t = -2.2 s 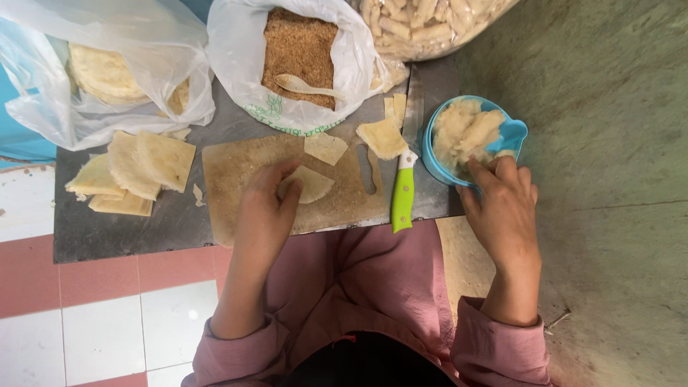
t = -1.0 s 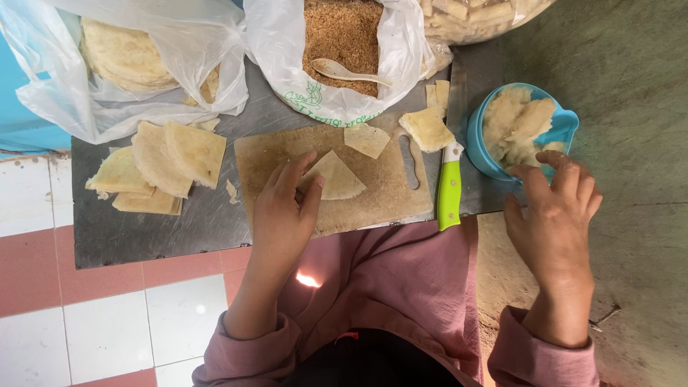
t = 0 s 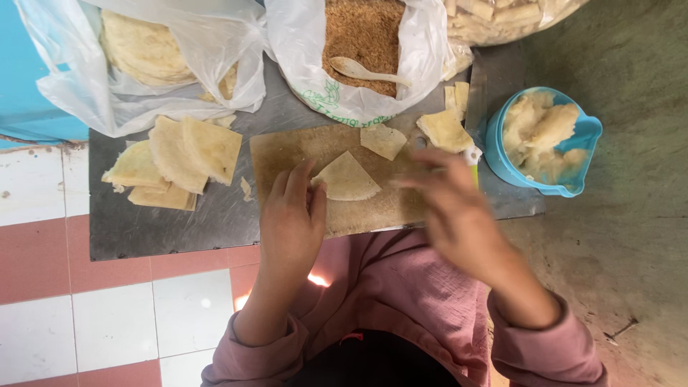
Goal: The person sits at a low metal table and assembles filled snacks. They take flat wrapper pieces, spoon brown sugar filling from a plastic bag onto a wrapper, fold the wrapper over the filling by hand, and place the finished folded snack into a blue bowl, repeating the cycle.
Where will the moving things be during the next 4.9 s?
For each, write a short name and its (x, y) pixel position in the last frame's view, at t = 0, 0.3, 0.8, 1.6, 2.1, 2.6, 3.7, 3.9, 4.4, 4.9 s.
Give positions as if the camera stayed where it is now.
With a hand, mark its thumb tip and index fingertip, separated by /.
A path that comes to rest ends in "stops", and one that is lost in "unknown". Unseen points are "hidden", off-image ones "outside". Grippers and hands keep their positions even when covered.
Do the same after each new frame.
white plastic spoon: (362, 73) (362, 73) (362, 73) (369, 50) (368, 59) (390, 124) (364, 59) stops
left hand: (319, 184)/(312, 162) (321, 183)/(316, 167) (328, 180)/(324, 178) (330, 180)/(326, 169) (329, 180)/(325, 168) (324, 184)/(319, 168) (336, 182)/(335, 166) (338, 187)/(334, 174) (328, 193)/(329, 183) (333, 192)/(332, 182)
right hand: (445, 208)/(410, 183) (381, 186)/(352, 153) (406, 150)/(394, 120) (399, 50)/(402, 17) (407, 52)/(410, 32) (443, 118)/(446, 96) (408, 94)/(412, 49) (381, 180)/(385, 123) (347, 199)/(331, 139) (348, 183)/(343, 127)

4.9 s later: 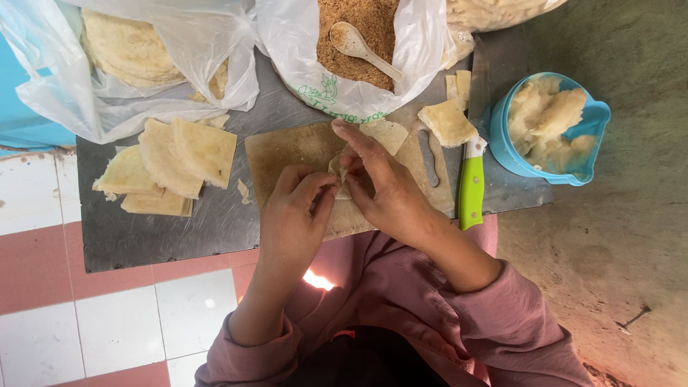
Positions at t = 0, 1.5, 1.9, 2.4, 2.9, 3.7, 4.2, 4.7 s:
triangular wrapper piece: (339, 176) (344, 171) (344, 167) (342, 166) (351, 192) (350, 180) (384, 83) hidden
left hand: (335, 189)/(332, 179) (340, 188)/(332, 179) (335, 175)/(328, 171) (331, 186)/(335, 168) (327, 220)/(336, 191) (345, 197)/(336, 146) (287, 172)/(268, 129) (290, 173)/(274, 133)
right hand: (350, 179)/(343, 122) (353, 185)/(358, 146) (353, 179)/(364, 143) (348, 184)/(350, 158) (358, 202)/(366, 181) (368, 198)/(366, 156) (416, 100)/(425, 47) outside

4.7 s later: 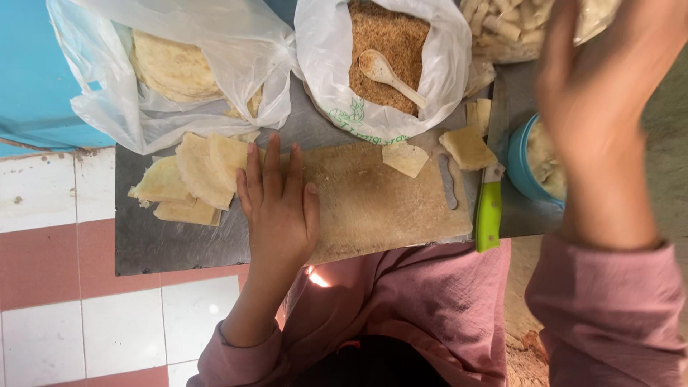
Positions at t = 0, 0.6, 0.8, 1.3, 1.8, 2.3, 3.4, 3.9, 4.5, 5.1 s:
squarish wrapper piece: (468, 147) (423, 170) (400, 193) (446, 184) (478, 130) stops
triangular wrapper piece: hidden hidden hidden hidden hidden hidden (406, 201) (346, 185) (351, 200) (351, 200)
ragged wrapper piece: hidden hidden hidden (393, 199) (395, 193) (402, 207) (368, 216) (272, 207) (277, 197) (283, 186)
left hand: (310, 189)/(297, 150) (391, 204)/(392, 169) (386, 197)/(387, 173) (367, 198)/(373, 186) (376, 203)/(373, 179) (392, 215)/(388, 196) (335, 203)/(339, 196) (263, 206)/(252, 182) (318, 189)/(315, 172) (331, 198)/(327, 191)
right hand: (589, 8)/outside (445, 165)/(474, 114) (409, 202)/(435, 144) (469, 175)/(506, 140) (396, 211)/(415, 167) (413, 210)/(431, 168) (430, 205)/(435, 174) (359, 218)/(342, 190) (511, 191)/(517, 173) (520, 197)/(523, 185)

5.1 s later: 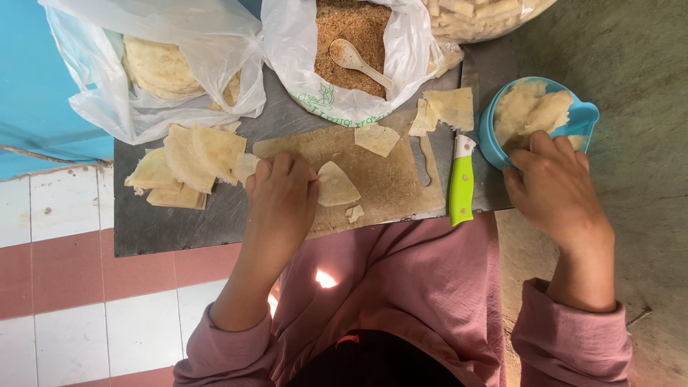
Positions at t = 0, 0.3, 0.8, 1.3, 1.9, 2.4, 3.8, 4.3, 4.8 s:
white plastic spoon: (359, 63) (359, 63) (359, 63) (359, 63) (359, 63) (359, 63) (388, 77) (370, 173) (375, 124)
triangular wrapper piece: (335, 186) (346, 176) (331, 184) (356, 181) (351, 184) (347, 169) stops
left hand: (316, 185)/(312, 178) (333, 172)/(327, 167) (326, 185)/(319, 168) (342, 177)/(333, 147) (330, 178)/(324, 169) (360, 168)/(353, 170) (328, 178)/(321, 178) (324, 178)/(317, 178) (331, 181)/(330, 174)
right hand: (506, 176)/(510, 164) (510, 177)/(527, 161) (513, 176)/(531, 166) (449, 182)/(429, 163) (391, 187)/(361, 152) (411, 102)/(414, 80) (445, 69)/(434, 70) (419, 184)/(410, 178) (407, 145)/(418, 142)

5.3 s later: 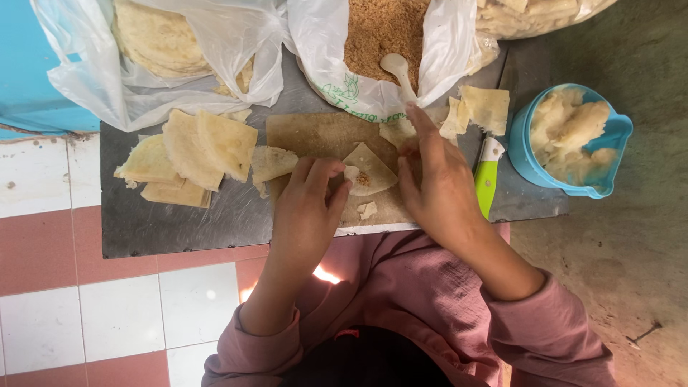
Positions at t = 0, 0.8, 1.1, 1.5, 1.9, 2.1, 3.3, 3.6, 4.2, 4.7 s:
triangular wrapper piece: (369, 171) (367, 170) (364, 169) (364, 165) (363, 167) (363, 163) (361, 162) (359, 163) (359, 162) (355, 154)
left hand: (346, 184)/(340, 169) (353, 181)/(352, 171) (355, 182)/(351, 171) (356, 185)/(362, 171) (358, 202)/(355, 183) (357, 193)/(359, 177) (355, 166)/(342, 163) (342, 181)/(352, 161) (352, 180)/(346, 141) (345, 171)/(339, 121)
right hand: (413, 158)/(419, 104) (387, 175)/(398, 132) (376, 173)/(387, 123) (377, 189)/(373, 140) (372, 183)/(376, 148) (375, 177)/(404, 127) (371, 172)/(381, 124) (364, 172)/(373, 132) (369, 175)/(371, 128) (367, 159)/(366, 108)

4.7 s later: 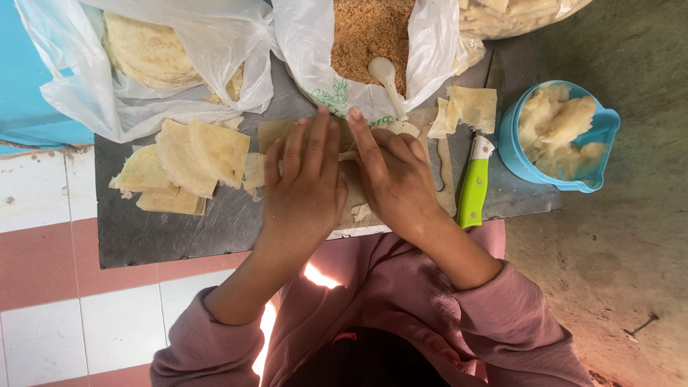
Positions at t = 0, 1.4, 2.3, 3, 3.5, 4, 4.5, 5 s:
small thin wrapper piece: (401, 129) (401, 129) (358, 192) (351, 177) (344, 165) (355, 168) (367, 172) (362, 173)
tiny wrapper scrap: (360, 212) (360, 212) (360, 212) (360, 212) (360, 212) (415, 191) hidden hidden
left hand: (338, 174)/(330, 124) (296, 182)/(286, 146) (353, 192)/(351, 167) (347, 175)/(349, 164) (329, 167)/(321, 158) (382, 154)/(382, 141) (342, 173)/(337, 169) (335, 177)/(333, 168)
right hand: (360, 161)/(356, 110) (520, 22)/outside (382, 183)/(386, 127) (366, 183)/(389, 107) (370, 186)/(372, 135) (430, 188)/(453, 145) (379, 180)/(397, 139) (379, 197)/(384, 141)

